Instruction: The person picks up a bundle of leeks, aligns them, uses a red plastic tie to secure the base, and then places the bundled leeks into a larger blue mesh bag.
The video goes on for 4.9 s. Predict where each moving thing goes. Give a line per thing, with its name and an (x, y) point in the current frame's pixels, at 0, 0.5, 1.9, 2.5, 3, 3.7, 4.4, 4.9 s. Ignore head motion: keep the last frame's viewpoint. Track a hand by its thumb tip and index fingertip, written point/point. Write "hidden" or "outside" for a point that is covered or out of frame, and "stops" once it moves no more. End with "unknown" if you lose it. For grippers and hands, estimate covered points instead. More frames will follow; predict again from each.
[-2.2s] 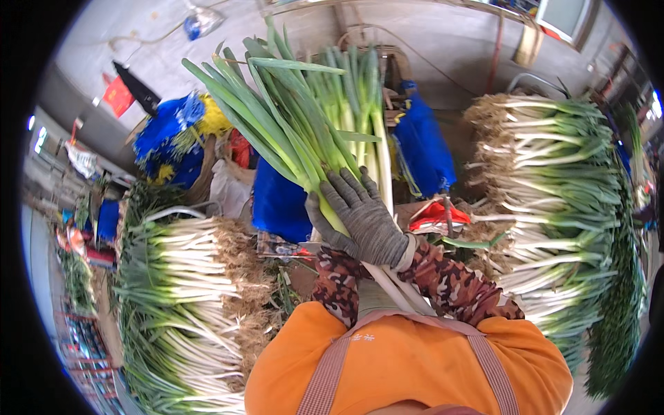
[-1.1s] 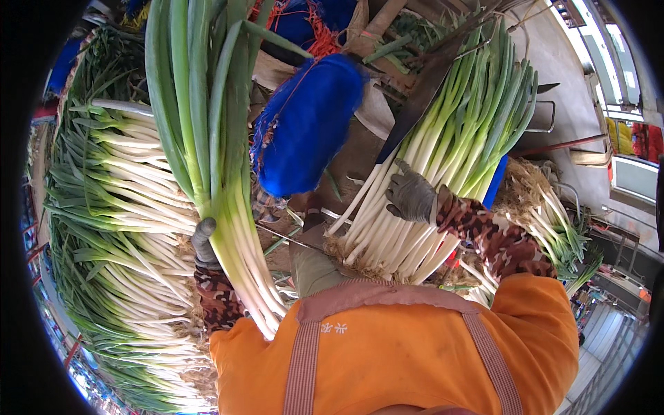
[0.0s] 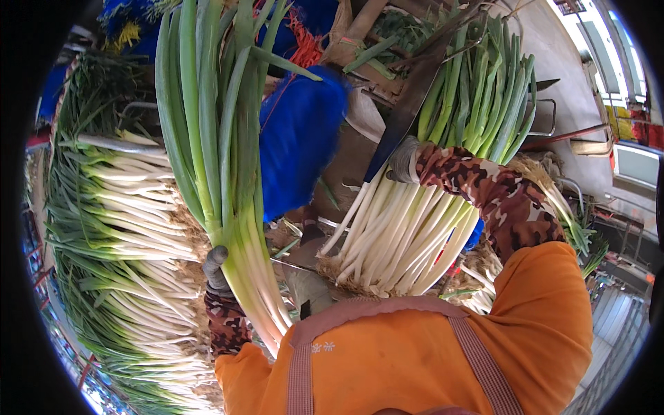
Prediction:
bunch of leeks: (232, 213) (231, 178) (456, 89) (428, 115) (430, 133) (411, 161) stops
left hand: (223, 249)/(240, 214) (221, 229)/(236, 187) (479, 97)/(454, 50) (429, 135)/(404, 105) (426, 143)/(410, 126) (373, 198)/(377, 198) (371, 197)/(389, 205) (374, 188)/(384, 198)
right hand: (398, 173)/(397, 161) (390, 186)/(400, 173) (404, 196)/(407, 184) (433, 116)/(443, 95) (432, 86)/(454, 69) (374, 222)/(398, 197) (386, 219)/(404, 203) (362, 218)/(383, 211)

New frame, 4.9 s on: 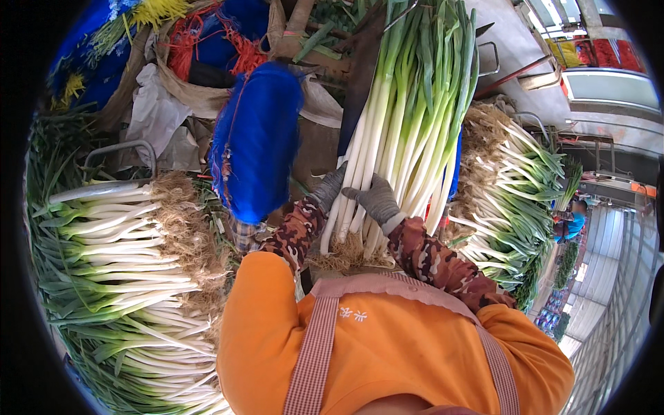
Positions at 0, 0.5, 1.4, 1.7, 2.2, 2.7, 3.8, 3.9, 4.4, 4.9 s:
left hand: (350, 162)/(360, 170) (355, 189)/(353, 175) (339, 176)/(352, 183) (349, 164)/(360, 176) (346, 194)/(347, 188) (355, 207)/(347, 195) (351, 211)/(338, 185) (357, 203)/(335, 172) (362, 204)/(341, 172) (358, 197)/(336, 165)
right hand: (347, 191)/(364, 181) (357, 182)/(370, 180) (355, 194)/(367, 192) (359, 197)/(374, 195) (355, 213)/(371, 209) (356, 208)/(367, 205) (344, 236)/(358, 235) (343, 241)/(358, 236) (412, 75)/(435, 52) (397, 71)/(414, 53)

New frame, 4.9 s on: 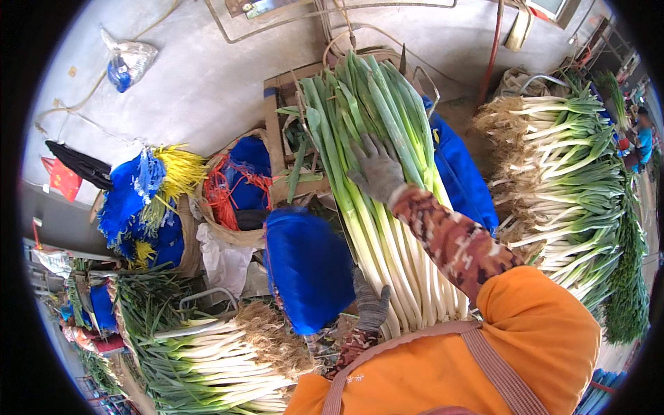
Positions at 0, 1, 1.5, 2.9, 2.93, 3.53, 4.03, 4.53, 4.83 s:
long green leek leaf: hidden hidden hidden hidden hidden (423, 104) (434, 124) (549, 258) hidden
left hand: (389, 288)/(358, 270) (432, 226)/(418, 198) (433, 226)/(421, 194) (432, 221)/(433, 195) (432, 222)/(432, 196) (431, 222)/(429, 201) (430, 226)/(428, 207) (424, 210)/(426, 189) (426, 194)/(426, 180)
right hand: (353, 175)/(359, 146) (392, 120)/(392, 115) (379, 264)/(372, 251) (419, 145)/(427, 134) (418, 139)/(426, 130) (425, 160)/(428, 166) (421, 183)/(423, 180) (523, 291)/(519, 296) (502, 334)/(505, 331)

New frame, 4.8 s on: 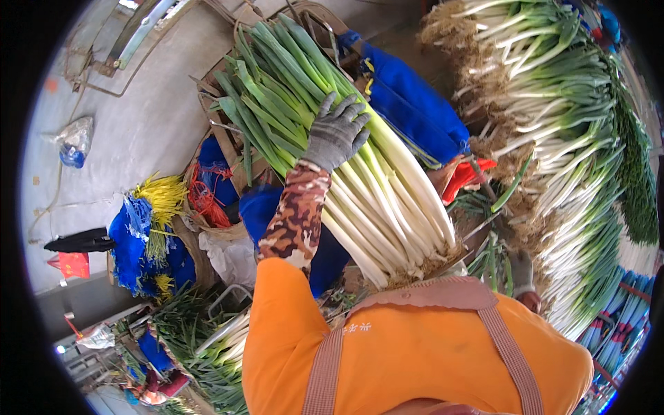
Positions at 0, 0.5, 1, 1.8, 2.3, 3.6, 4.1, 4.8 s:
left hand: (360, 130)/(356, 116) (356, 138)/(352, 124) (376, 158)/(368, 132) (440, 237)/(440, 209) (435, 207)/(428, 189) (401, 193)/(396, 164) (434, 251)/(444, 229) (405, 225)/(413, 209)
right hand: (511, 253)/(514, 249) (400, 197)/(391, 178) (455, 246)/(454, 242) (459, 255)/(458, 239) (477, 254)/(478, 251) (453, 268)/(450, 261) (479, 311)/(479, 307) (508, 327)/(507, 326)

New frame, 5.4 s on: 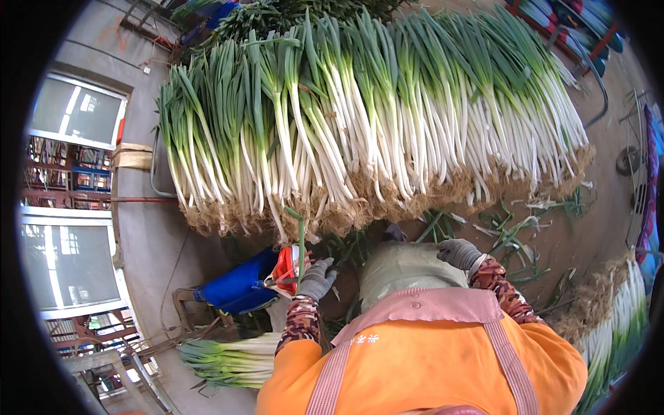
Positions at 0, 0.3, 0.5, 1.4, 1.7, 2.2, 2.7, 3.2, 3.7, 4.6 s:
bunch of leeks: (351, 114) (351, 114) (351, 114) (362, 107) (376, 99) (343, 116) (354, 125) (345, 120) (332, 108) (359, 121)
left hand: (333, 272)/(329, 259) (353, 217)/(350, 206) (358, 170)/(352, 160) (362, 122)/(361, 123) (381, 121)/(373, 118) (339, 140)/(354, 140) (352, 151)/(361, 155) (344, 146)/(356, 148) (326, 128)/(342, 121) (366, 143)/(369, 146)
right hand: (439, 256)/(439, 247) (402, 196)/(403, 181) (365, 140)/(373, 124) (364, 127)/(376, 129) (384, 123)/(383, 125) (341, 154)/(358, 137) (375, 159)/(382, 158) (366, 146)/(387, 139) (385, 152)/(393, 149) (373, 133)/(382, 143)

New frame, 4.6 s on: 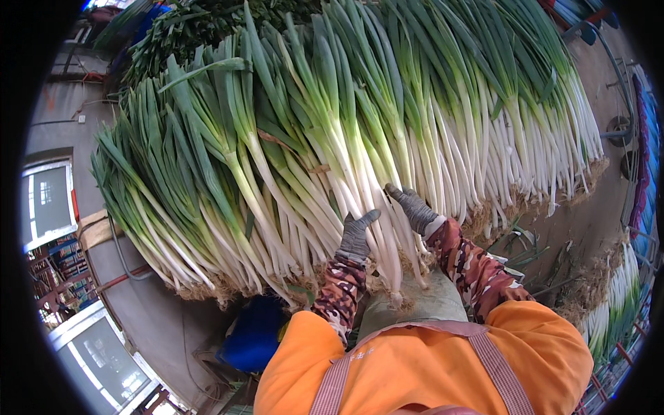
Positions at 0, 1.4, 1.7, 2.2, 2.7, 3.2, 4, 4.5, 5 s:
bunch of leeks: (353, 166) (388, 189) (384, 184) (384, 167) (388, 181) (417, 172) (403, 199) (381, 279) (269, 400)
left hand: (372, 208)/(373, 202) (387, 236)/(417, 224) (399, 236)/(420, 228) (405, 230)/(415, 220) (399, 240)/(428, 224) (410, 274)/(437, 236) (415, 237)/(410, 231) (421, 305)/(397, 278) (283, 400)/(268, 387)
right hand: (381, 194)/(387, 191) (414, 262)/(415, 251) (383, 182)/(388, 170) (345, 190)/(343, 182) (446, 259)/(446, 243) (423, 310)/(429, 278) (417, 273)/(432, 238) (421, 331)/(422, 312) (308, 410)/(293, 401)

